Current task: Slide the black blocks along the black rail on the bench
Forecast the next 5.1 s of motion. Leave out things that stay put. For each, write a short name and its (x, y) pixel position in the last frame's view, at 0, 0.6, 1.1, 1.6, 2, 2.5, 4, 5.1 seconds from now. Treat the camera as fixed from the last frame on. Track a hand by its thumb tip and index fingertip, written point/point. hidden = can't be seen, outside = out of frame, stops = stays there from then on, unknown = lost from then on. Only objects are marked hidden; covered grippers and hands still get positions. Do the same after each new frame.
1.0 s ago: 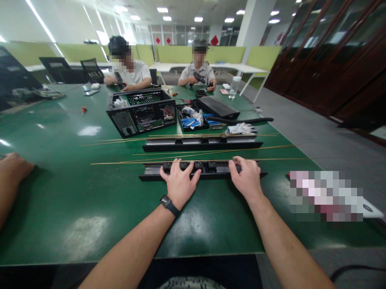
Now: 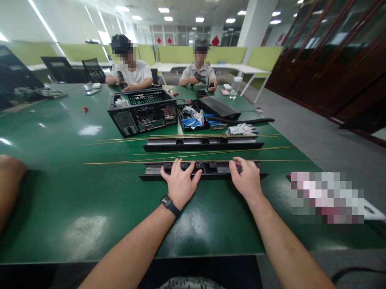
thin brass rod: (193, 161) (188, 162) (184, 162) (179, 162) (178, 162) (172, 163) (162, 163) (152, 163)

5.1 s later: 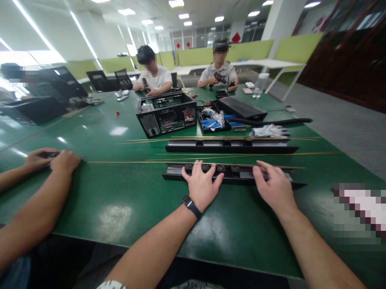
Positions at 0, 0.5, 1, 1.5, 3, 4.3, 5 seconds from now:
thin brass rod: (174, 163) (172, 162) (171, 164) (174, 163) (186, 164) (195, 164) (204, 164)
right hand: (255, 168)/(256, 163) (247, 171)/(247, 164) (245, 171)/(246, 163) (258, 167)/(256, 164) (265, 166)/(262, 166) (269, 166)/(267, 165) (268, 166)/(266, 164)

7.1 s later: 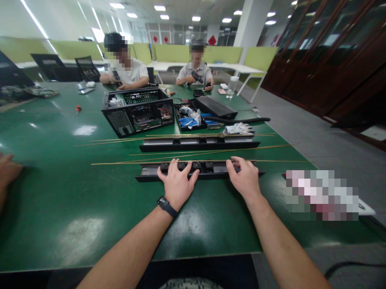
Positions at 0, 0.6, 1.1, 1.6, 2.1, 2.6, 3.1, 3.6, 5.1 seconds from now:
thin brass rod: (204, 161) (205, 161) (205, 161) (205, 161) (205, 161) (205, 161) (205, 161) (205, 161) (222, 161)
small black block: (209, 166) (209, 165) (210, 165) (211, 165) (213, 166) (216, 166) (217, 166) (221, 166) (217, 166)
right hand: (228, 162)/(231, 158) (206, 168)/(213, 159) (207, 168)/(211, 163) (208, 168)/(212, 171) (211, 168)/(216, 171) (214, 167)/(220, 171) (215, 167)/(222, 171) (219, 167)/(226, 170) (245, 158)/(244, 160)

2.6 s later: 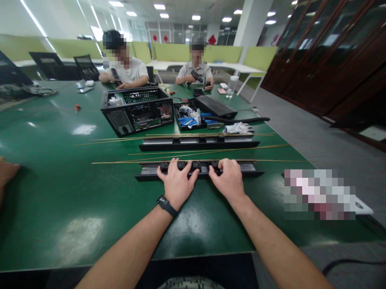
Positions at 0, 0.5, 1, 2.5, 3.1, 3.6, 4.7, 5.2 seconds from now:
thin brass rod: (204, 161) (204, 161) (204, 161) (221, 160) (219, 161) (214, 160) (203, 160) (199, 161)
right hand: (213, 167)/(219, 170) (215, 166)/(222, 171) (218, 166)/(226, 170) (245, 158)/(244, 159) (243, 159)/(241, 160) (237, 160)/(235, 161) (233, 161)/(230, 160) (235, 160)/(233, 158)

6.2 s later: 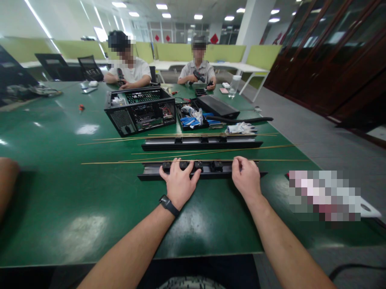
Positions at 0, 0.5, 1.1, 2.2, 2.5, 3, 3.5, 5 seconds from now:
thin brass rod: (194, 161) (187, 162) (183, 161) (175, 162) (173, 161) (183, 161) (188, 161) (206, 160)
right hand: (235, 160)/(233, 160) (229, 163)/(227, 159) (224, 164)/(223, 159) (232, 161)/(231, 158) (233, 161)/(231, 159) (243, 159)/(241, 159) (238, 160)/(236, 160) (237, 160)/(235, 160)

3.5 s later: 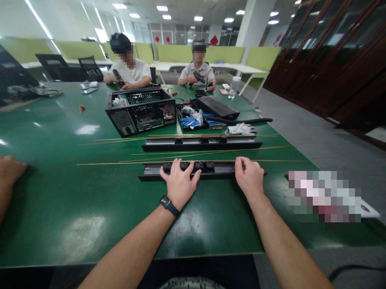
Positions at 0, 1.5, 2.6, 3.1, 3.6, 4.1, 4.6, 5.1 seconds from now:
thin brass rod: (189, 161) (206, 161) (220, 161) (228, 161) (235, 162) (235, 162) (236, 161) (240, 161)
right hand: (238, 160)/(236, 160) (237, 161)/(235, 161) (237, 161)/(236, 160) (244, 160)/(242, 160) (247, 160)/(245, 162) (242, 160)/(240, 162) (236, 161)/(234, 161) (242, 160)/(239, 161)

